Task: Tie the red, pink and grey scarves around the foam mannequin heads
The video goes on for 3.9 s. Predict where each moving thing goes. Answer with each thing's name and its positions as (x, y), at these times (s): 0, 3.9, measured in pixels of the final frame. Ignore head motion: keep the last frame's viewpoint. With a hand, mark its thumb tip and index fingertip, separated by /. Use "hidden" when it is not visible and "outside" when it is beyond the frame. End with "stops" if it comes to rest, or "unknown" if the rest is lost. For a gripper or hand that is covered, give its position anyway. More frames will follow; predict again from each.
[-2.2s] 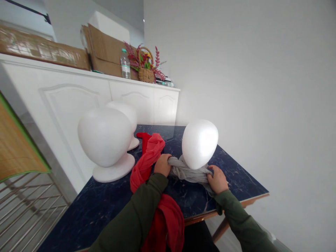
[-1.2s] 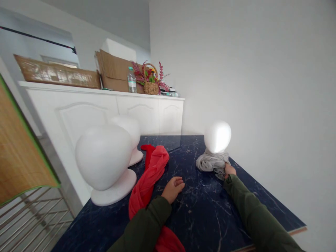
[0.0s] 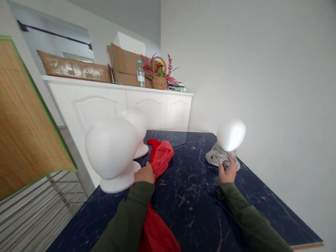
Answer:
pink scarf: (159, 163) outside
right hand: (221, 164)/(227, 158) outside

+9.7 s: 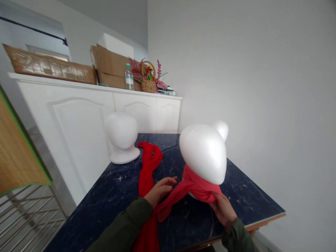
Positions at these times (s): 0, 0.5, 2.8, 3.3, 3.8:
white foam mannequin head: (203, 154) hidden (244, 154) stops
white foam mannequin head: (122, 132) (122, 132) (131, 131) (178, 149) (172, 152)
pink scarf: (196, 189) hidden (232, 180) stops
red scarf: (148, 176) (148, 176) hidden hidden (177, 229)
left hand: (171, 190)/(175, 185) (167, 183)/(168, 177) (138, 152)/(126, 148) (174, 176)/(167, 162) (167, 193)/(160, 176)

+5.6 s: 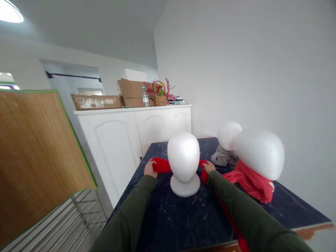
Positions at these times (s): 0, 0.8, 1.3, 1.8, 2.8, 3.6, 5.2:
white foam mannequin head: (184, 157) (184, 157) (184, 157) (184, 157) (184, 157) (202, 163) hidden
red scarf: (163, 166) (200, 192) (188, 195) (187, 191) (194, 195) (201, 210) hidden
left hand: (156, 162)/(155, 159) (177, 183)/(176, 181) (185, 193)/(187, 189) unknown
right hand: (202, 164)/(201, 163) (201, 187)/(200, 181) (195, 188)/(196, 186) (183, 194)/(186, 191) (216, 186)/(212, 183) (218, 196)/(215, 190) unknown

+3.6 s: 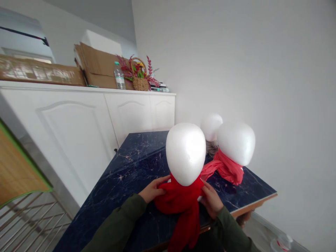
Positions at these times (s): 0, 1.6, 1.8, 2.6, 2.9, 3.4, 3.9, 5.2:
white foam mannequin head: (186, 154) hidden hidden (259, 162) stops
red scarf: (182, 198) hidden hidden (256, 205) (252, 197) stops
left hand: (168, 193)/(172, 177) (176, 200)/(179, 186) (176, 200)/(179, 186) (176, 200)/(179, 186) (176, 201)/(179, 187) (166, 180)/(166, 171) (169, 174)/(172, 169) (170, 178)/(173, 172)

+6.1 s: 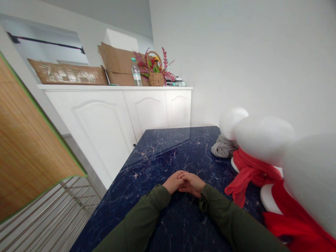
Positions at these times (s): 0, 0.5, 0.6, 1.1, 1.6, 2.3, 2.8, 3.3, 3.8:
white foam mannequin head: (312, 182) (312, 182) (312, 182) (312, 182) (312, 182) (312, 182) (312, 182) outside outside
red scarf: (297, 224) (297, 224) (297, 224) (297, 224) (297, 224) (297, 224) (297, 224) (300, 236) (299, 234)
left hand: (185, 183)/(188, 175) (185, 183)/(189, 175) (185, 183)/(189, 175) (186, 183)/(189, 175) (185, 183)/(188, 175) (185, 183)/(189, 175) (189, 182)/(189, 175) (192, 184)/(191, 177) (189, 188)/(191, 179)
right hand: (182, 181)/(179, 178) (182, 180)/(178, 178) (182, 180)/(179, 178) (182, 180)/(178, 178) (182, 180)/(178, 177) (182, 180)/(178, 178) (217, 212)/(212, 204) outside (327, 236)/(312, 230)

